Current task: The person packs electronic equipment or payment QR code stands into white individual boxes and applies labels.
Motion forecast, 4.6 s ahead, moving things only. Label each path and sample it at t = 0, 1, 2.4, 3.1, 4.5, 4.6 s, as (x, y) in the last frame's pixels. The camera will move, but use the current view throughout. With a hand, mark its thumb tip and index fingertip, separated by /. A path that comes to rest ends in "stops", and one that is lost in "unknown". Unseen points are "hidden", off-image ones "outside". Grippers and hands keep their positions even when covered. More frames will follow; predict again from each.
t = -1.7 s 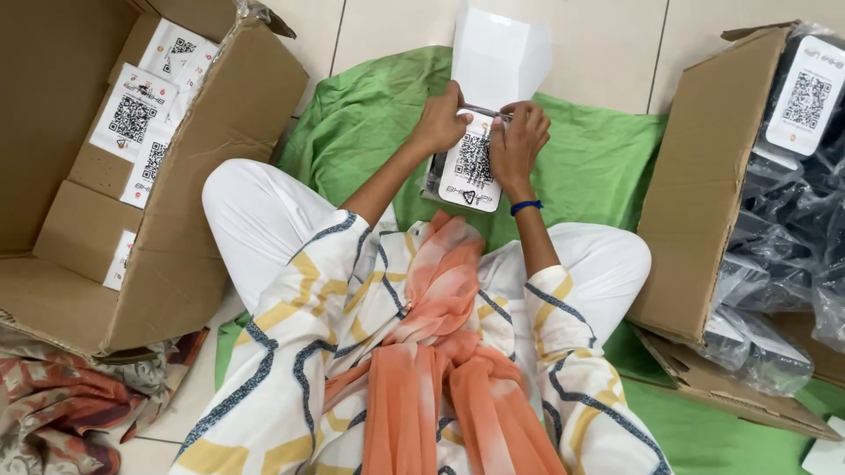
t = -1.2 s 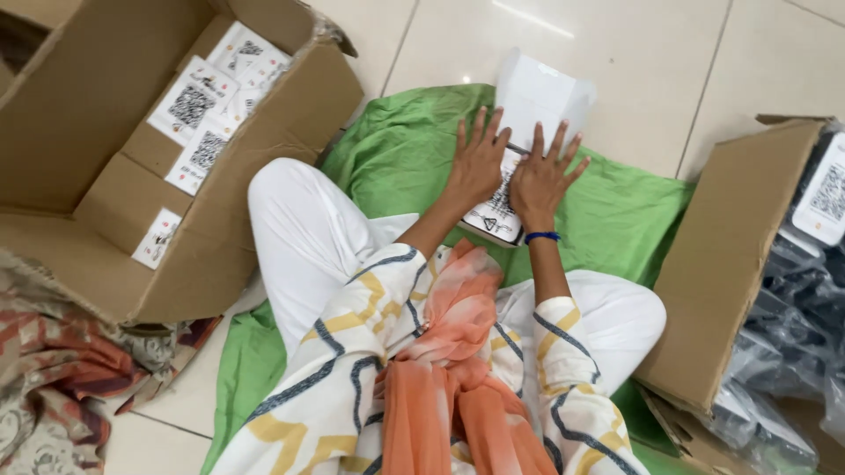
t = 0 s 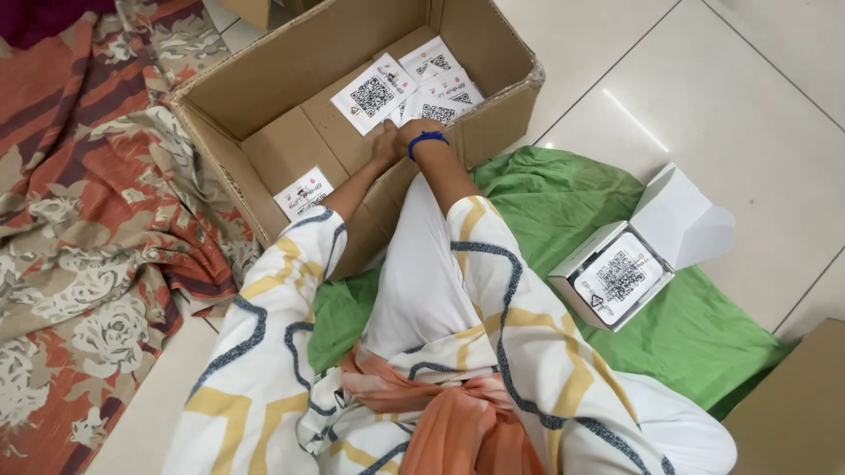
white product box: (621, 270) (621, 270) (621, 270) (657, 286) (694, 282) (696, 280)
white QR code card: (434, 113) (729, 339) (678, 315) (682, 312) hidden hidden
left hand: (405, 151)/(383, 132) (688, 310)/(694, 300) (694, 294)/(714, 266) (751, 257)/(740, 224) (725, 267)/(779, 243) (735, 274)/(780, 252)
right hand: (395, 144)/(407, 136) (714, 355)/(718, 344) (689, 326)/(701, 329) (800, 333)/(832, 297) (803, 352)/(835, 308) (797, 342)/(832, 307)

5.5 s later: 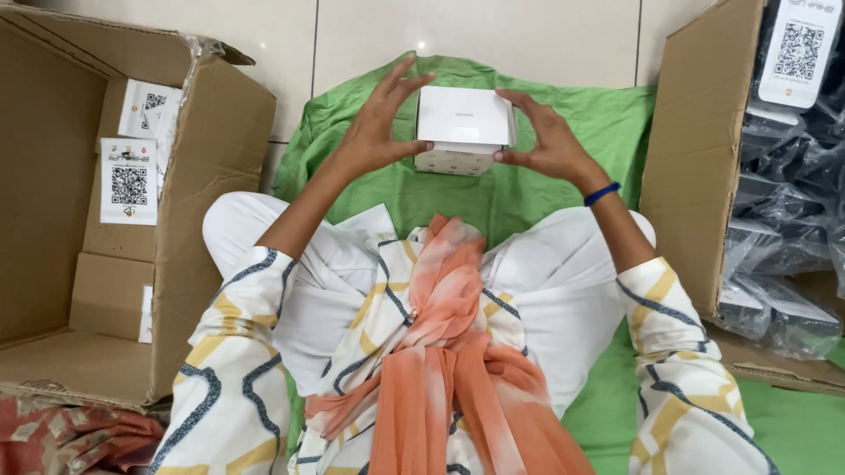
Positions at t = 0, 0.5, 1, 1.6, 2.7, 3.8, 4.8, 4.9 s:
white product box: (462, 128) (462, 122) (460, 119) (462, 122) outside hidden hidden hidden
white product box: hidden hidden hidden hidden hidden outside (26, 291) (36, 295)
large cardboard carton of QR cards: (119, 211) (119, 211) (119, 211) (119, 211) (119, 211) (128, 224) (128, 100) (128, 100)
left hand: (429, 146)/(432, 87) (432, 84)/(425, 73) (424, 85)/(428, 59) (427, 182)/(430, 108) (697, 469)/(759, 449) (61, 308)/(0, 307) (90, 293)/outside (95, 300)/(11, 282)
right hand: (495, 152)/(500, 92) (513, 98)/(508, 90) (507, 102)/(509, 92) (478, 168)/(483, 102) (757, 445)/outside (92, 318)/(70, 299) (146, 277)/(95, 269) (153, 306)/(107, 291)

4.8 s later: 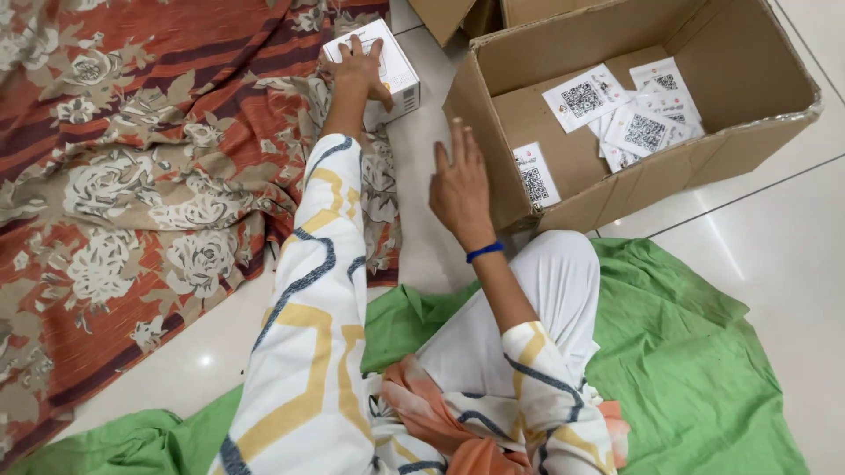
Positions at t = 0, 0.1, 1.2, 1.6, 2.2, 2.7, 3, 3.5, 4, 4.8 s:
white product box: (376, 70) (377, 79) (731, 351) (702, 423) (733, 424) (791, 463) outside outside outside (716, 451)
large cardboard carton of QR cards: (627, 116) (627, 116) (627, 116) (616, 166) (687, 224) stops
left hand: (389, 118)/(379, 43) (387, 126)/(380, 55) (703, 368)/(766, 276) (557, 239)/(551, 204) (731, 417)/(732, 365) (744, 444)/(820, 431) (642, 333)/(675, 320) (784, 473)/(822, 406) (720, 448)/(795, 440) (692, 456)/(718, 453)
right hand: (448, 181)/(448, 143) (415, 189)/(420, 150) (704, 415)/(707, 370) (688, 456)/(676, 448) (682, 455)/(747, 457) (756, 467)/outside outside outside outside (798, 466)/(796, 464)

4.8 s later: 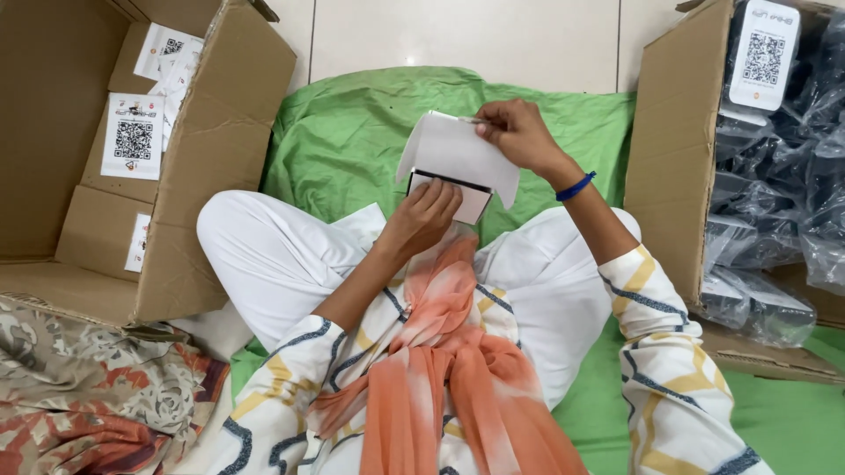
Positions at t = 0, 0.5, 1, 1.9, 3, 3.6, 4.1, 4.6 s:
white product box: (452, 185) (448, 167) (456, 153) (426, 160) stops
QR payment stand device: (763, 57) (763, 57) (763, 57) (763, 57) (472, 225) (407, 221) (416, 179) (411, 169)
left hand: (446, 209)/(449, 188) (465, 206)/(456, 184) (455, 200)/(454, 158) (628, 176)/(655, 114) (450, 246)/(451, 178) (398, 222)/(381, 147) (404, 168)/(398, 155) (409, 160)/(384, 141)

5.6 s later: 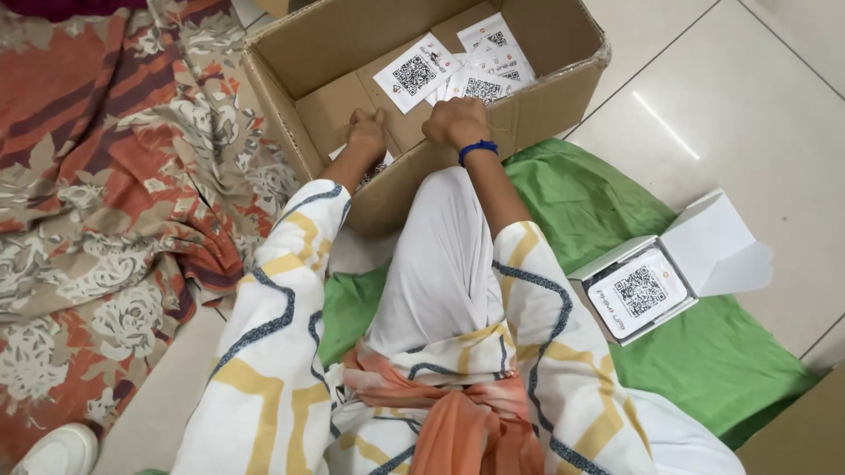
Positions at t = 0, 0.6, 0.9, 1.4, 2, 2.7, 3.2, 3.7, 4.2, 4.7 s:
white product box: (643, 284) (643, 284) (643, 284) (643, 284) (643, 284) (643, 284) (648, 298) (659, 298) (659, 295) (673, 299)
white QR code card: (370, 164) (383, 160) (481, 99) (748, 307) (676, 317) (654, 311) (654, 311) (686, 324) (681, 312) (698, 326)
left hand: (375, 164)/(379, 111) (389, 155)/(380, 123) (480, 105)/(468, 88) (718, 264)/(723, 260) (644, 324)/(635, 319) (699, 235)/(652, 227) (669, 281)/(677, 253) (692, 328)/(702, 244) (675, 371)/(716, 329) (688, 295)/(693, 268)
right hand: (435, 125)/(445, 123) (432, 126)/(435, 125) (493, 130)/(503, 116) (703, 350)/(718, 340) (724, 317)/(734, 314) (796, 330)/(808, 345) (814, 307)/(774, 288) (841, 309)/(820, 283) (813, 319)/(823, 288) (743, 350)/(806, 316)

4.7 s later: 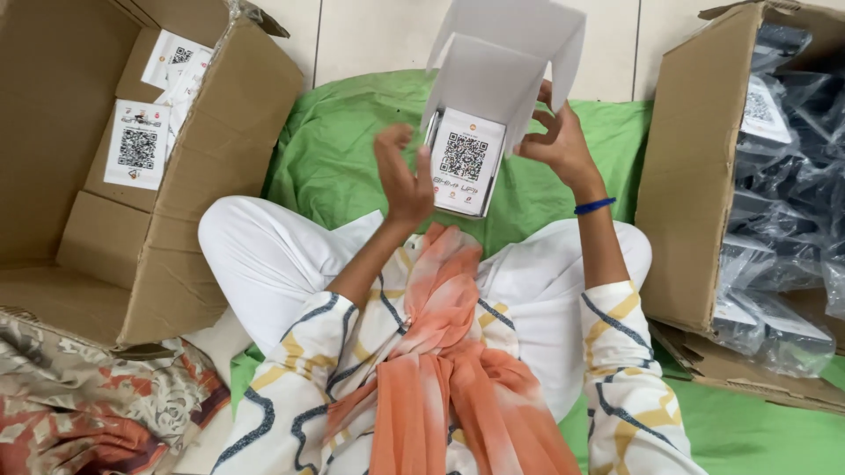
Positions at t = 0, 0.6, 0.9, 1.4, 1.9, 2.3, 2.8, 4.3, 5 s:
white product box: (469, 145) (458, 171) (454, 186) (475, 168) (477, 141) (480, 135) (484, 139) (575, 223) outside
left hand: (433, 145)/(416, 121) (419, 187)/(444, 131) (406, 201)/(437, 157) (427, 193)/(453, 135) (446, 147)/(438, 95) (448, 101)/(458, 58) (450, 130)/(456, 81) (547, 293)/(590, 248) outside
right hand: (514, 147)/(531, 81) (492, 197)/(500, 141) (500, 230)/(490, 168) (490, 207)/(510, 148) (534, 123)/(537, 80) (530, 135)/(541, 96) (527, 148)/(543, 104) (575, 278)/(623, 230) (803, 467)/outside

